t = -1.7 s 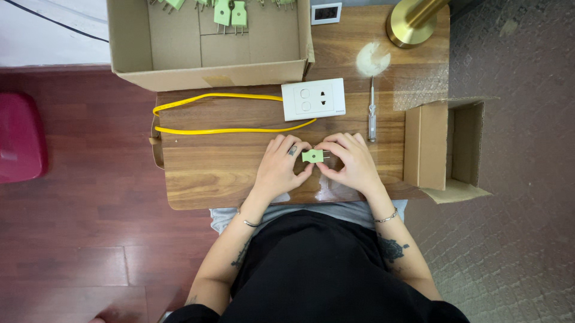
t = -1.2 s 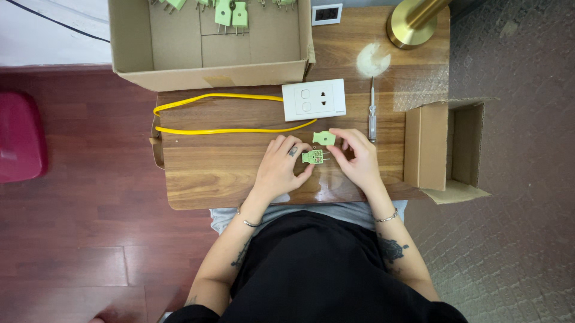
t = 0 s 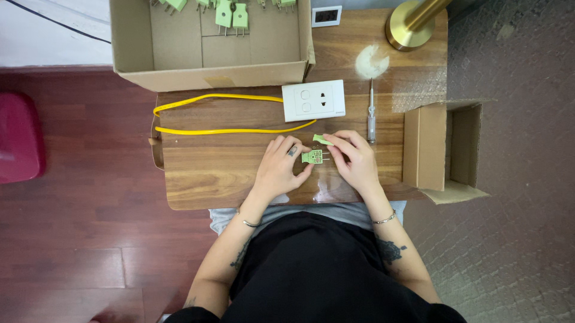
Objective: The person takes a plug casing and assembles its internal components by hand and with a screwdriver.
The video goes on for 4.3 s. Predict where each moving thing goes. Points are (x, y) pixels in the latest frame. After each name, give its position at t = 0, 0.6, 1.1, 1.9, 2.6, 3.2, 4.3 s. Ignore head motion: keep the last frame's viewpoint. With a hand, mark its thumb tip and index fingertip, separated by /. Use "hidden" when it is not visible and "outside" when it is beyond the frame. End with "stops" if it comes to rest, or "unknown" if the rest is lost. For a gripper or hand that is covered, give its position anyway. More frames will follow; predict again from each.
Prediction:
green plug casing cover: (323, 140) (334, 132) stops
metal plug prong: (324, 153) (325, 154) (322, 153) (323, 153) (330, 143) stops
right hand: (329, 145)/(324, 138) (340, 142)/(332, 138) (326, 153)/(326, 153) (328, 152)/(327, 152) (336, 147)/(335, 146) (337, 145)/(336, 146) (326, 160)/(326, 159)

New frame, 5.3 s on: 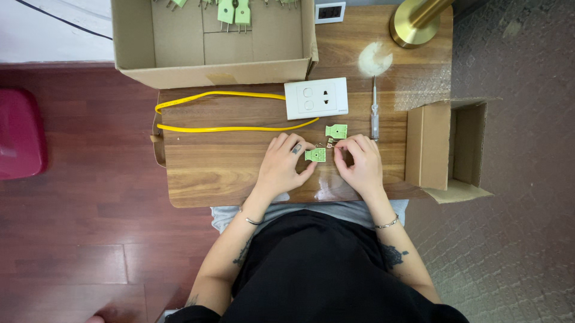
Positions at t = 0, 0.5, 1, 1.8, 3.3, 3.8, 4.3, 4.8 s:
left hand: (313, 165)/(313, 150) (314, 164)/(313, 150) (314, 165)/(313, 150) (301, 138)/(309, 130) (302, 158)/(302, 156) (302, 155)/(301, 154) stops
right hand: (337, 149)/(337, 149) (337, 149)/(336, 147) (322, 162)/(323, 149) (323, 163)/(323, 148) (322, 159)/(324, 146) stops

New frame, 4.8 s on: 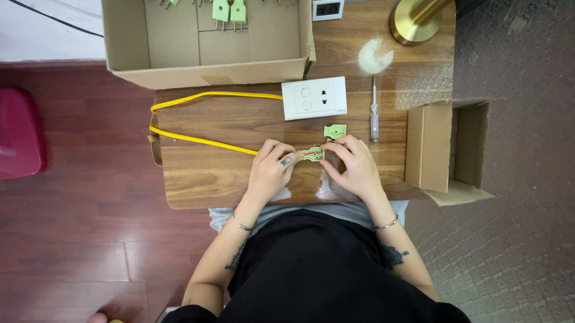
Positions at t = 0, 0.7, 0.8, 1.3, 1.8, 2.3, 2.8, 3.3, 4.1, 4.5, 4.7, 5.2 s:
metal plug prong: (330, 140) (330, 140) (330, 140) (330, 140) (330, 140) (330, 140) (330, 140) (330, 140) (332, 141) (327, 147) stops
right hand: (322, 160)/(323, 147) (322, 161)/(322, 148) (324, 160)/(324, 148) (333, 152)/(333, 150) (330, 156)/(330, 154) (327, 156)/(327, 156) (326, 157)/(325, 156) (327, 156)/(325, 157) (338, 144)/(339, 143) (334, 148)/(334, 149) (330, 149)/(330, 150) (329, 149)/(330, 150)

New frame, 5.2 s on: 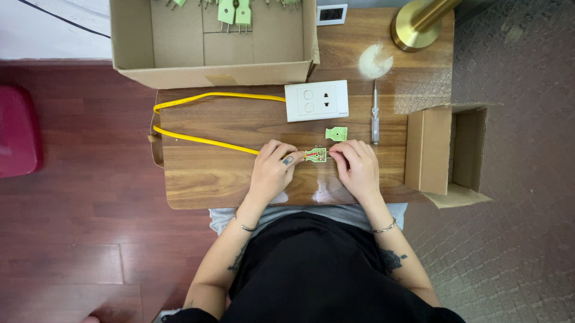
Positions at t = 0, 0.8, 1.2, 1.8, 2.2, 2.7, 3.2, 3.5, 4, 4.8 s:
green plug casing cover: (337, 134) (337, 134) (337, 134) (336, 133) (335, 134) (338, 135) (336, 135) (336, 135) (329, 144) (317, 155)
right hand: (331, 151)/(332, 152) (324, 155)/(325, 154) (323, 157)/(324, 153) (340, 143)/(336, 135) (338, 142)/(337, 131) (340, 142)/(337, 132) (340, 141)/(343, 129) (336, 143)/(342, 128) (328, 152)/(333, 136) (319, 162)/(319, 147)

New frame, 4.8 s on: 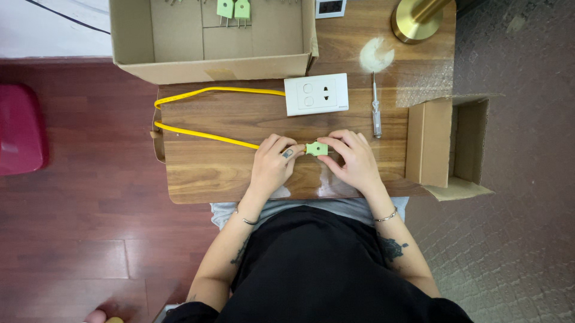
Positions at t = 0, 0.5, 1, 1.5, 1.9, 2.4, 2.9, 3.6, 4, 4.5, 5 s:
left hand: (303, 149)/(303, 150) (302, 149)/(302, 149) (303, 153)/(306, 145) (314, 158)/(315, 148) (313, 155)/(309, 151) (312, 155)/(307, 154) (311, 154)/(308, 155) (309, 148)/(309, 148) (316, 142)/(313, 140) (314, 143)/(311, 141) (314, 154)/(313, 150)
right hand: (319, 156)/(318, 141) (318, 157)/(318, 143) (319, 159)/(318, 146) (322, 156)/(321, 149) (324, 153)/(324, 148) (323, 157)/(323, 152) (324, 157)/(323, 154) (317, 159)/(317, 147) stops

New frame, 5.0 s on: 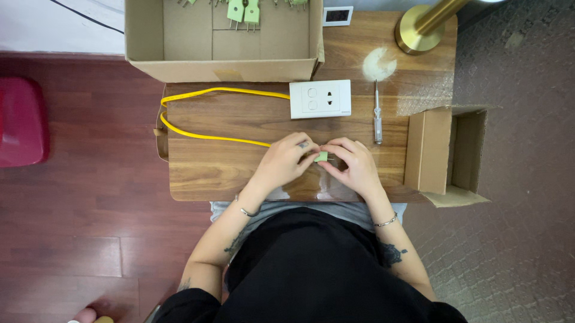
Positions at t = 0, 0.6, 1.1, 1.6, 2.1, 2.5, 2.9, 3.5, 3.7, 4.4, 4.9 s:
green plug casing base: (322, 156) (321, 157) (322, 156) (322, 156) (321, 155) (320, 156) (322, 158) (315, 138) stops
green plug casing cover: (322, 157) (321, 158) (322, 157) (322, 157) (321, 156) (320, 157) (322, 159) (315, 139) stops
left hand: (315, 157)/(315, 153) (313, 155)/(312, 156) (313, 158)/(310, 160) (313, 161)/(311, 159) (312, 160)/(313, 158) (312, 160)/(315, 158) (312, 162)/(316, 158) (311, 148)/(312, 139) stops
right hand: (320, 161)/(320, 150) (320, 162)/(321, 149) (320, 161)/(320, 149) (320, 161)/(321, 149) (320, 161)/(320, 149) (321, 163)/(320, 150) (322, 167)/(323, 147) outside outside outside (322, 154)/(321, 153)

